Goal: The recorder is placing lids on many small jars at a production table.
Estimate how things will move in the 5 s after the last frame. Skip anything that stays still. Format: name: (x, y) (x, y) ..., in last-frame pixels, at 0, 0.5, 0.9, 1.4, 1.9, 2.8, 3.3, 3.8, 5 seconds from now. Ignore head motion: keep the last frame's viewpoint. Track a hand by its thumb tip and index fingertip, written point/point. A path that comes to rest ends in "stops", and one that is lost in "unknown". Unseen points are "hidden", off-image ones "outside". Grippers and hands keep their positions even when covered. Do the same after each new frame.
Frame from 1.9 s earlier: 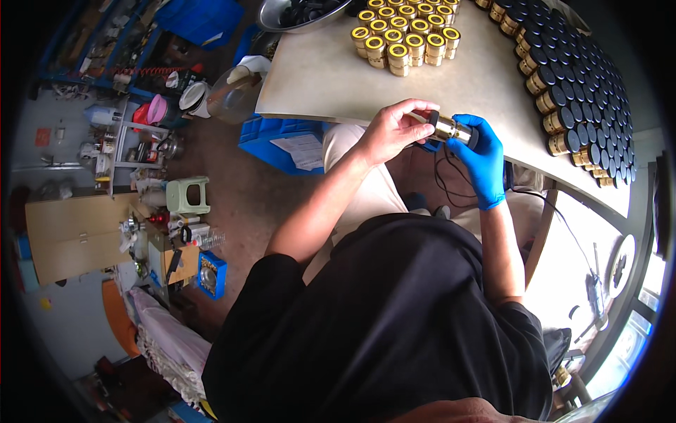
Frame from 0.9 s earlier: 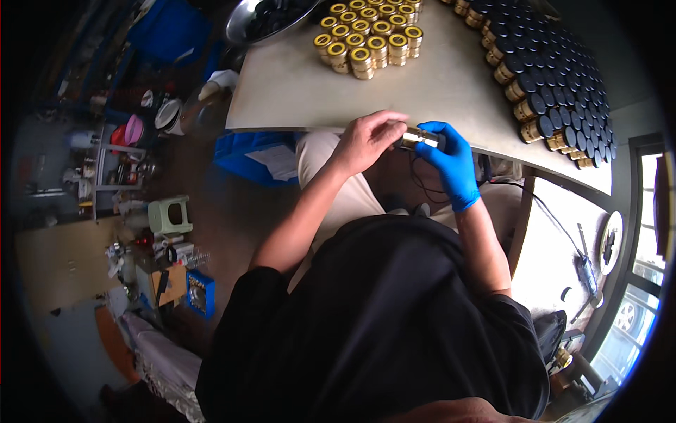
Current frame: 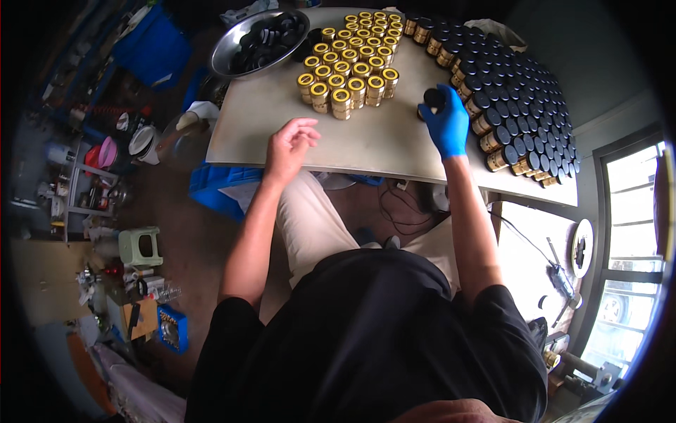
steel bowl of black lids: (260, 43) (260, 43) (260, 43) (249, 49) (227, 67) (215, 77) (208, 90) (234, 65) (255, 32)
pile of black lids: hidden hidden hidden hidden hidden (288, 85) (288, 85) (288, 85) (287, 99)
left hand: (306, 141)/(315, 124) (293, 129)/(300, 124) (244, 78)/(246, 82) (234, 77)/(235, 74) (212, 101)/(193, 86) (201, 115)/(183, 98) (197, 127)/(194, 120) (218, 95)/(224, 94) (293, 93)/(290, 78)
right hand: (423, 105)/(439, 87) (423, 83)/(432, 68) (433, 81)/(438, 74) (350, 151)/(346, 145) (268, 159)/(248, 133) (269, 154)/(251, 124) (280, 160)/(267, 132) (281, 160)/(270, 133) (366, 128)/(362, 123)

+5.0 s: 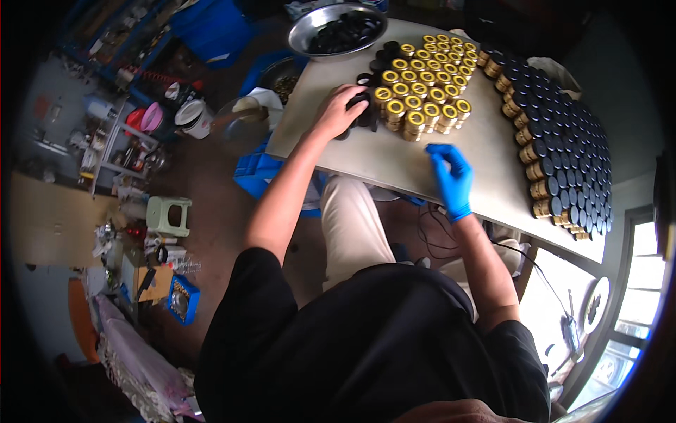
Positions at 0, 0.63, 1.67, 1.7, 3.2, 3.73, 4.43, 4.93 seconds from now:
bunch of gold jars: (462, 51) (462, 51) (469, 88) (469, 88) (476, 119) (476, 119) (472, 114) (468, 120)
gold metal jar: hidden hidden hidden hidden (496, 159) (431, 145) stops
left hand: (366, 105)/(365, 89) (411, 166)/(402, 167) (410, 165)/(397, 167) (408, 165)/(394, 168) (410, 160)/(400, 161) (408, 158)/(402, 160) (413, 163)/(402, 163) (416, 165)/(402, 162)
right hand: (433, 156)/(431, 151) (465, 43)/(471, 36) (439, 55)/(446, 59) (434, 53)/(440, 63) (502, 155)/(510, 147) (431, 154)/(436, 131) (497, 100)/(482, 93) (496, 107)/(478, 102)

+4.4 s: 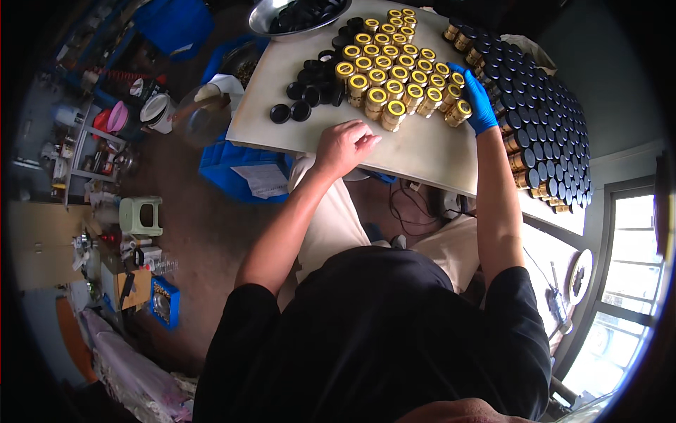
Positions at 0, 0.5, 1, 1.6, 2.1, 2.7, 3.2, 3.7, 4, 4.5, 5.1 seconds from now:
bunch of gold jars: (439, 87) (435, 93) (430, 101) (431, 90) (431, 90) hidden hidden hidden hidden hidden hidden
gold metal jar: (458, 112) (456, 121) (448, 128) (452, 148) (447, 143) (455, 125) (449, 128) (448, 134) (430, 153) (393, 161) (392, 172)
black round lid: (280, 113) (280, 113) (280, 113) (280, 113) (280, 113) (280, 113) (280, 113) (277, 112) (282, 106) (309, 135) (374, 169)
left hand: (377, 138)/(366, 139) (382, 140)/(366, 139) (385, 140)/(368, 136) (376, 150)/(365, 145) (378, 151)/(365, 147) (372, 256)/(363, 251) (376, 265)/(367, 261) (315, 134)/(302, 126) (294, 116)/(278, 96) (313, 144)/(299, 133) (371, 176)/(373, 152)
right hand: (465, 71)/(449, 65) (464, 78)/(445, 74) (469, 89)/(449, 84) (438, 150)/(451, 133) (435, 147)/(447, 131) (439, 126)/(448, 118) (439, 128)/(449, 115) (438, 143)/(446, 135) (418, 152)/(428, 140) (389, 173)/(392, 148) (391, 181)/(393, 157)

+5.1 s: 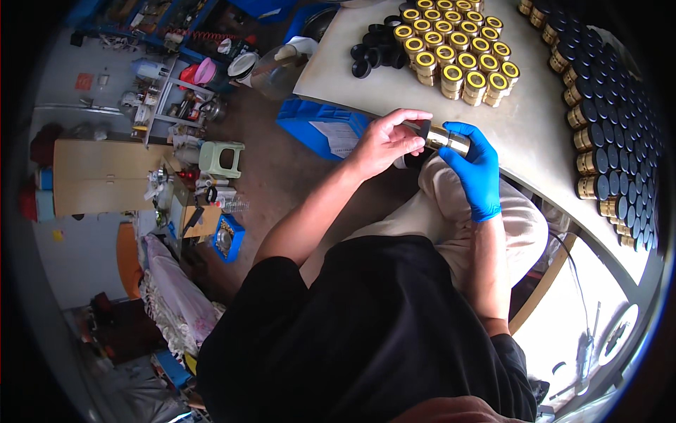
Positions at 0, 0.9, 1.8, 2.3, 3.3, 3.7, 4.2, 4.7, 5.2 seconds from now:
gold metal jar: (447, 141) (428, 125) (438, 135) (439, 129) (433, 120) (442, 117) (442, 134) (428, 121) (434, 128)
black round lid: (424, 132) (404, 116) (417, 127) (418, 122) (414, 112) (431, 103) (446, 128) (449, 131) (457, 140)
black round lid: hidden hidden hidden hidden (358, 66) (358, 62) (356, 86) (404, 112) (410, 118)
left hand: (421, 141)/(428, 117) (402, 122)/(413, 102) (410, 134)/(424, 118) (402, 120)/(416, 116) (405, 118)/(414, 115) (370, 74)/(351, 61) (361, 94)/(355, 81) (401, 124)/(412, 101) (406, 127)/(421, 108)
right hand: (443, 149)/(449, 124) (424, 135)/(432, 112) (436, 135)/(436, 126) (431, 131)/(435, 117) (428, 129)/(436, 108) (439, 126)/(449, 89) (435, 137)/(448, 116) (426, 133)/(434, 110) (433, 133)/(440, 118)

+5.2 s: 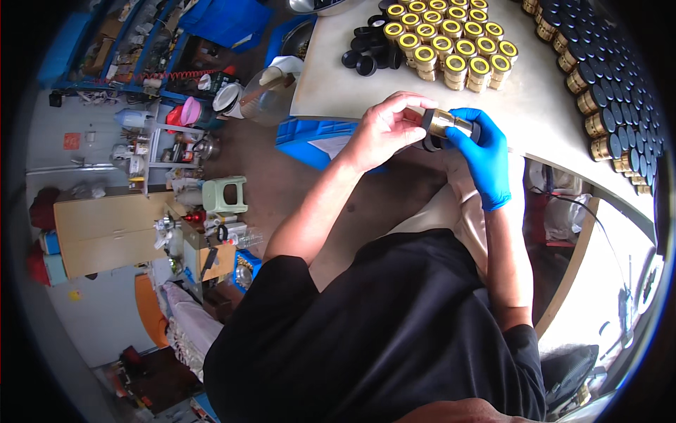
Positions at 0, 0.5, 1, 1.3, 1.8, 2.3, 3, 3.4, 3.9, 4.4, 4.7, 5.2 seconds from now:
gold metal jar: (451, 125) (431, 127) (421, 134) (418, 128) (465, 127) (538, 60) (515, 3) stops
black round lid: (475, 132) (458, 135) (450, 134) (446, 134) (490, 134) hidden hidden hidden hidden hidden hidden hidden
black round lid: (428, 119) (397, 118) (370, 120) (377, 124) (436, 122) (540, 42) outside stops
gold metal jar: (499, 70) (499, 70) (499, 70) (499, 70) (499, 70) (499, 70) (499, 70) (501, 77) (495, 122) (457, 131) (454, 132) (446, 140)
black round lid: hidden hidden hidden hidden hidden hidden hidden (366, 66) (380, 99) (436, 129) (434, 134) (426, 141)
left hand: (421, 129)/(432, 106) (412, 131)/(413, 109) (396, 140)/(404, 124) (397, 135)/(400, 107) (408, 143)/(414, 96) (342, 70)/(337, 56) (346, 67)/(339, 58) (375, 75)/(362, 49) (385, 112)/(380, 92) (433, 140)/(438, 115) (427, 144)/(438, 125) (422, 148)/(432, 130)
right hand: (450, 129)/(452, 113) (432, 134)/(435, 118) (430, 131)/(425, 125) (421, 137)/(422, 120) (464, 136)/(468, 117) (536, 64)/(551, 47) (509, 95)/(511, 78) (492, 93)/(508, 82) (490, 140)/(494, 117) (456, 150)/(460, 120) (455, 144)/(452, 131) (451, 143)/(445, 136)

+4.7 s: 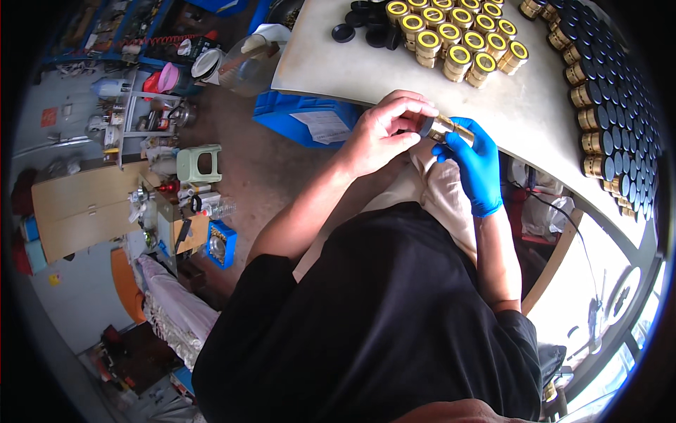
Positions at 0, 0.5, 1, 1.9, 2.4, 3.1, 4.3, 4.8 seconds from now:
gold metal jar: (450, 130) (441, 137) (445, 134) (482, 117) (471, 120) (457, 130) (448, 150) (456, 141)
black round lid: (427, 126) (418, 133) (421, 126) (488, 112) (495, 132) (480, 140) (473, 156) (478, 148)
black round lid: hidden hidden hidden (372, 56) (363, 76) (434, 120) (426, 137) (432, 130)
left hand: (418, 135)/(432, 118) (413, 140)/(425, 123) (410, 130)/(417, 93) (378, 68)/(366, 60) (369, 90)/(367, 60) (431, 134)/(441, 108) (428, 128)/(436, 125) (430, 140)/(437, 118)
right hand: (447, 138)/(444, 123) (442, 137)/(436, 127) (438, 142)/(441, 123) (475, 121)/(491, 92) (467, 133)/(475, 108) (453, 139)/(458, 116) (450, 157)/(455, 135) (451, 150)/(459, 128)

